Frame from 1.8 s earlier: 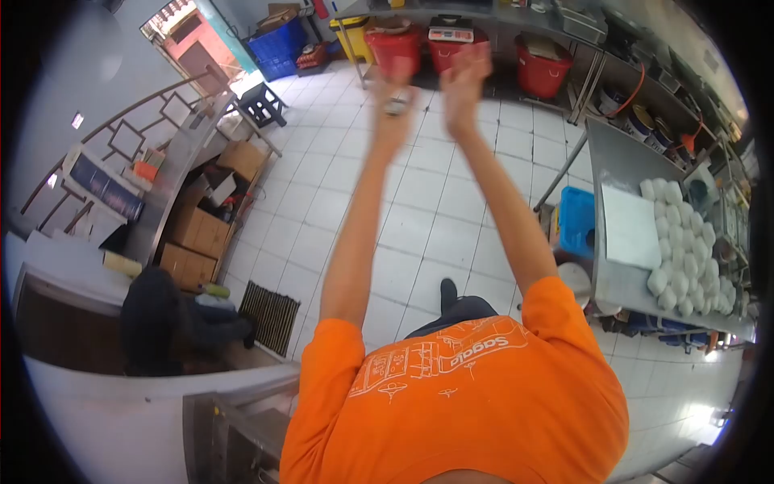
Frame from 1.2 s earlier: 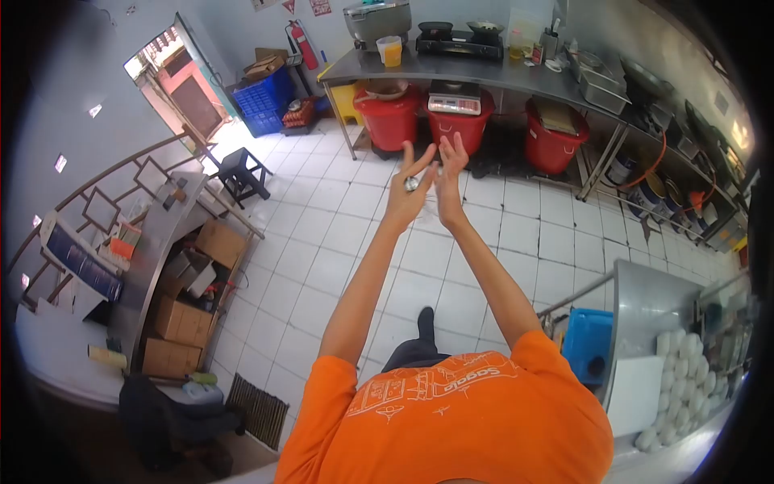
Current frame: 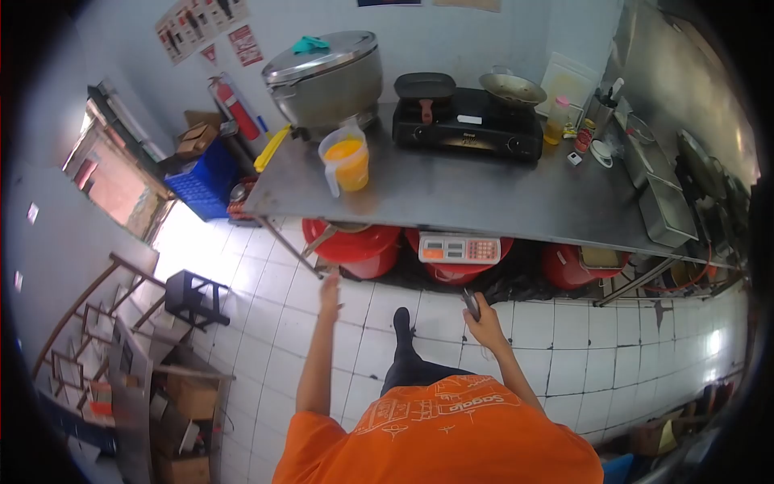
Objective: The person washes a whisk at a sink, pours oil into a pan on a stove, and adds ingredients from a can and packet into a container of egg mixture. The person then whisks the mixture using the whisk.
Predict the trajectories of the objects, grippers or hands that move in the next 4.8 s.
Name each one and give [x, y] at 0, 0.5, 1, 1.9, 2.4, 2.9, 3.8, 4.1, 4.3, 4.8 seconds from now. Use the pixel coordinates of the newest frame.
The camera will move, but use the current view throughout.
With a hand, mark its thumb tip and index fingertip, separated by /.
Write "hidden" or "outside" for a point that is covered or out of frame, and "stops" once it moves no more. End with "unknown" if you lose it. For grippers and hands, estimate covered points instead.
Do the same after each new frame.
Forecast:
metal wire whisk: [475, 312] [462, 148] [449, 121] [562, 216] [614, 334] [590, 387] [546, 362] [550, 360] [550, 359] [566, 363]
black square grill pan: [424, 87] [424, 87] [423, 86] [500, 147] [593, 227] [625, 292] [567, 284] [563, 279] [564, 282] [568, 288]
beige frying pan: [348, 226] hidden hidden [259, 250] [371, 148] [430, 105] [439, 83] [439, 82] [433, 83] [431, 85]
left hand: [336, 274]/[335, 272] [329, 258]/[314, 246] [336, 264]/[335, 273] [298, 332]/[301, 344] [361, 256]/[353, 275] [428, 151]/[420, 160] [448, 104]/[443, 107] [441, 96]/[440, 102] [428, 93]/[433, 98] [411, 99]/[419, 106]
right hand: [465, 313]/[471, 298] [453, 140]/[462, 139] [424, 118]/[430, 102] [536, 213]/[538, 196] [593, 317]/[604, 301] [582, 366]/[597, 357] [535, 342]/[546, 335] [537, 342]/[547, 335] [537, 340]/[549, 333] [551, 348]/[559, 339]

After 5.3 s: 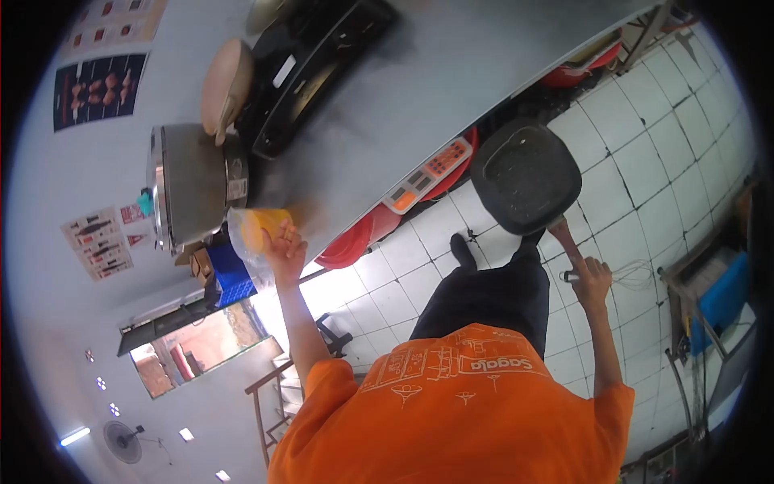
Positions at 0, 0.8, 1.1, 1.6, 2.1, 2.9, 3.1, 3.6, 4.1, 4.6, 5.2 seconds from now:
metal wire whisk: [610, 276] [384, 251] [373, 243] [367, 258] [297, 206] [226, 171] [202, 169] [290, 126] [295, 122] [276, 155] [255, 184]
black square grill pan: [525, 177] [332, 256] hidden hidden hidden hidden hidden hidden hidden hidden hidden
plastic jug of eggs: [259, 235] [259, 235] [259, 235] [259, 235] [254, 230] [271, 206] stops
oil squeeze bottle with pink cap: outside outside outside outside outside outside outside outside outside [210, 15] [194, 57]
clear plastic wrap: [241, 235] [241, 235] [241, 235] [241, 235] [243, 233] [263, 209] stops
left hand: [260, 231]/[285, 217] [348, 387]/[371, 384] [357, 382]/[379, 382] [334, 333]/[346, 331] [254, 263]/[272, 258] [240, 235]/[237, 238] [236, 189]/[222, 168] [299, 118]/[296, 121] [299, 117]/[298, 120] [277, 152]/[282, 155] [251, 187]/[263, 183]
right hand: [580, 269]/[577, 259] [365, 259]/[362, 257] [354, 255]/[354, 249] [355, 265]/[348, 258] [278, 188]/[284, 186] [217, 162]/[215, 157] [200, 180]/[190, 166] outside outside [227, 8]/[189, 18] [191, 65]/[191, 66]

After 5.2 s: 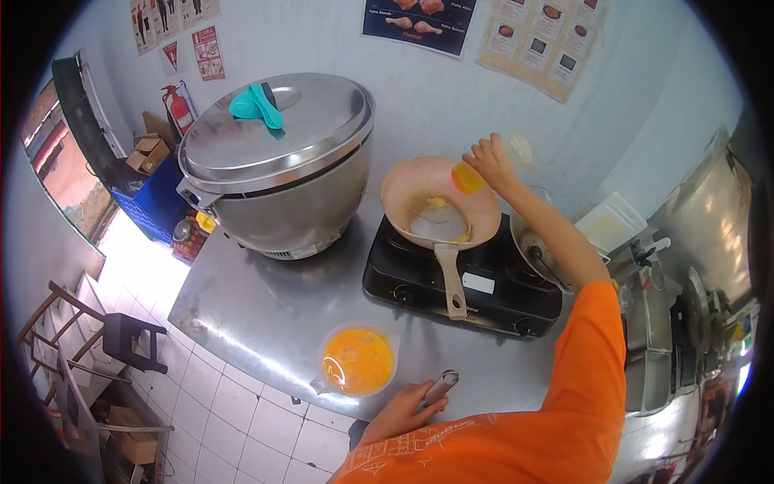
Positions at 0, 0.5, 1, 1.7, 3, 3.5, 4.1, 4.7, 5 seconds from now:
metal wire whisk: [435, 391] [431, 387] [425, 387] [426, 385] [412, 396] [411, 400] [437, 402] [445, 392] [453, 391]
oil squeeze bottle with pink cap: [486, 166] [466, 185] [492, 159] [511, 166] [525, 192] [520, 197] [593, 186] [580, 274] [585, 275]
left hand: [445, 401]/[439, 396] [442, 394]/[436, 388] [439, 391]/[434, 388] [439, 393]/[435, 388] [437, 407]/[434, 401] [446, 413]/[439, 409] [480, 409]/[473, 405] [490, 396]/[493, 388] [498, 393]/[498, 378]
right hand: [476, 163]/[472, 161] [456, 179]/[452, 182] [479, 156]/[478, 157] [496, 158]/[497, 163] [523, 183]/[519, 181] [519, 216]/[531, 185] [588, 194]/[600, 170] [573, 271]/[598, 266] [584, 275]/[610, 277]

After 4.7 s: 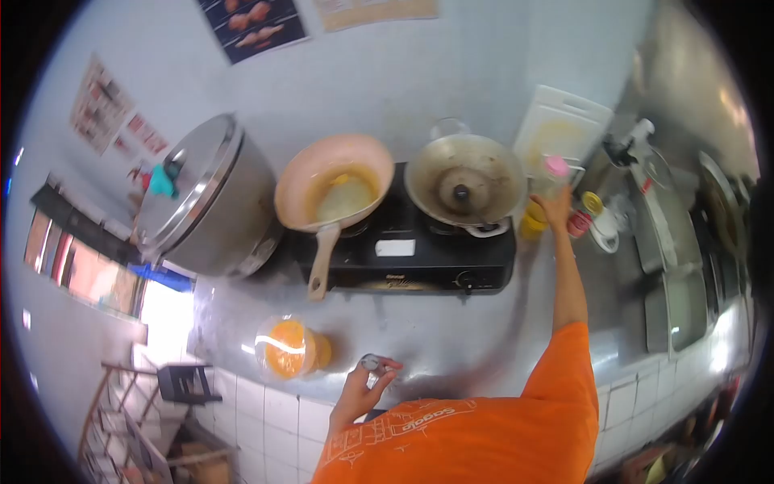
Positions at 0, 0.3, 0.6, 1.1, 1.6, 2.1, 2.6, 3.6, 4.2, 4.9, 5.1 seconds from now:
metal wire whisk: [373, 369] [372, 370] [402, 361] [378, 365] [399, 351] [349, 375] [267, 333] [296, 326] stops
clear plastic wrap: [284, 348] [284, 348] [284, 348] [285, 350] [247, 362] [210, 283] [186, 354] hidden hidden hidden hidden
red and yellow can: [584, 214] [584, 214] [584, 214] [584, 214] [584, 214] [584, 214] [584, 214] [580, 216] [547, 279] [391, 371] [381, 376]
round metal can lid: [591, 203] hidden hidden hidden hidden hidden hidden [587, 201] [566, 266] [438, 352] [436, 358]
left hand: [392, 375]/[394, 367] [387, 373]/[384, 357] [404, 378]/[400, 358] [304, 375]/[302, 370] [249, 343]/[256, 343] [156, 268]/[160, 265] [199, 341]/[202, 340] [232, 360]/[223, 363] [204, 347]/[193, 337] [402, 378]/[377, 347] [388, 378]/[365, 351]
right hand: [533, 196]/[565, 181] [543, 199]/[581, 192] [402, 346]/[406, 316] [343, 355]/[342, 348] [362, 333]/[365, 327] [333, 365]/[322, 369] [237, 332]/[247, 334] [577, 215]/[591, 195] [546, 290]/[558, 250] [440, 340]/[440, 335] [438, 341]/[439, 345]

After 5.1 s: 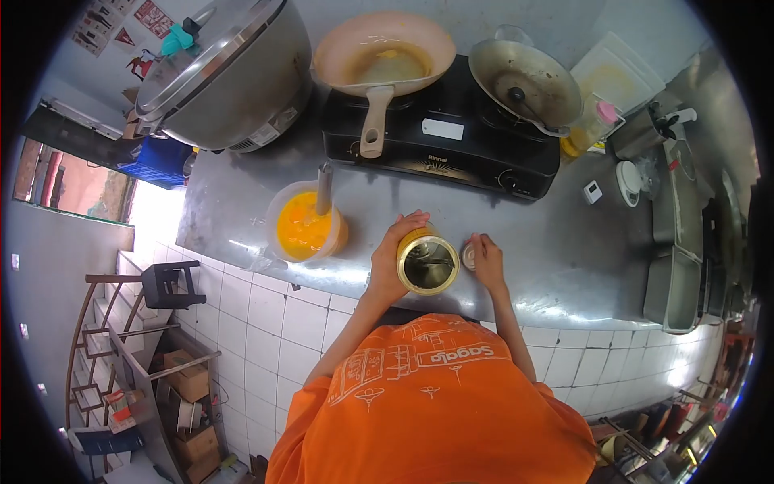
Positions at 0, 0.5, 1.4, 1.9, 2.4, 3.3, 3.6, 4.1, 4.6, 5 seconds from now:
red and yellow can: [426, 260] [403, 256] [265, 224] [271, 216] [267, 218] [269, 214] [250, 217] [246, 222] [257, 232] [249, 222]
black plastic spoon: [432, 261] [421, 256] [332, 213] [337, 211] [336, 212] [333, 213] [336, 217] [332, 220] [348, 219] [351, 220]
left hand: [437, 262]/[421, 224] [416, 266]/[398, 222] [260, 254]/[261, 199] [260, 243]/[257, 199] [262, 249]/[259, 199] [246, 227]/[272, 189] [243, 239]/[256, 200] [239, 242]/[254, 200] [251, 243]/[268, 229] [244, 237]/[274, 227]
right hand: [475, 236]/[472, 242] [462, 238]/[462, 228] [361, 203]/[356, 201] [365, 207]/[361, 203] [365, 207]/[361, 205] [357, 206]/[351, 208] [366, 210]/[360, 208] [359, 214]/[359, 212] [370, 218]/[369, 215] [372, 222]/[372, 216]

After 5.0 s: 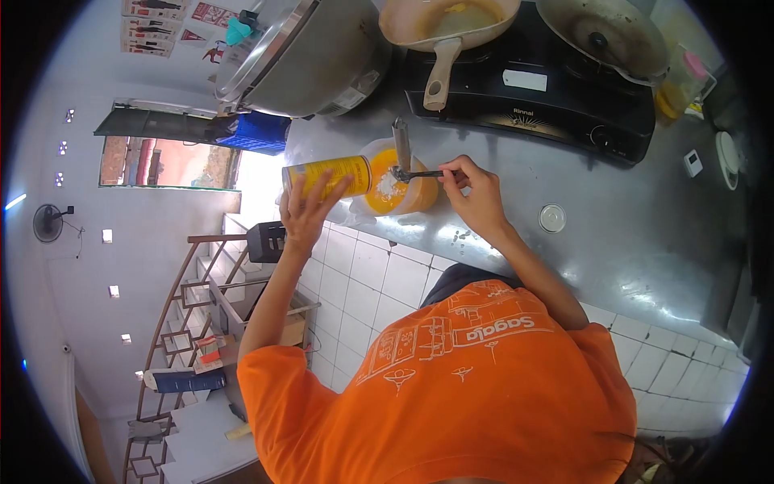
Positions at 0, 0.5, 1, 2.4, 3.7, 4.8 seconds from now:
red and yellow can: [327, 179] [334, 198] [332, 197] [315, 167] [353, 184] [629, 223]
black plastic spoon: [422, 174] [420, 175] [416, 176] [424, 172] [370, 170] [709, 247]
left hand: [325, 193]/[349, 183] [327, 208]/[340, 192] [327, 208]/[336, 193] [305, 188]/[307, 152] [379, 194]/[327, 167] [628, 248]/[629, 200]
right hand: [444, 176]/[445, 170] [446, 176]/[445, 171] [444, 176]/[444, 173] [448, 173]/[448, 169] [439, 176]/[430, 162] [724, 279]/[726, 275]

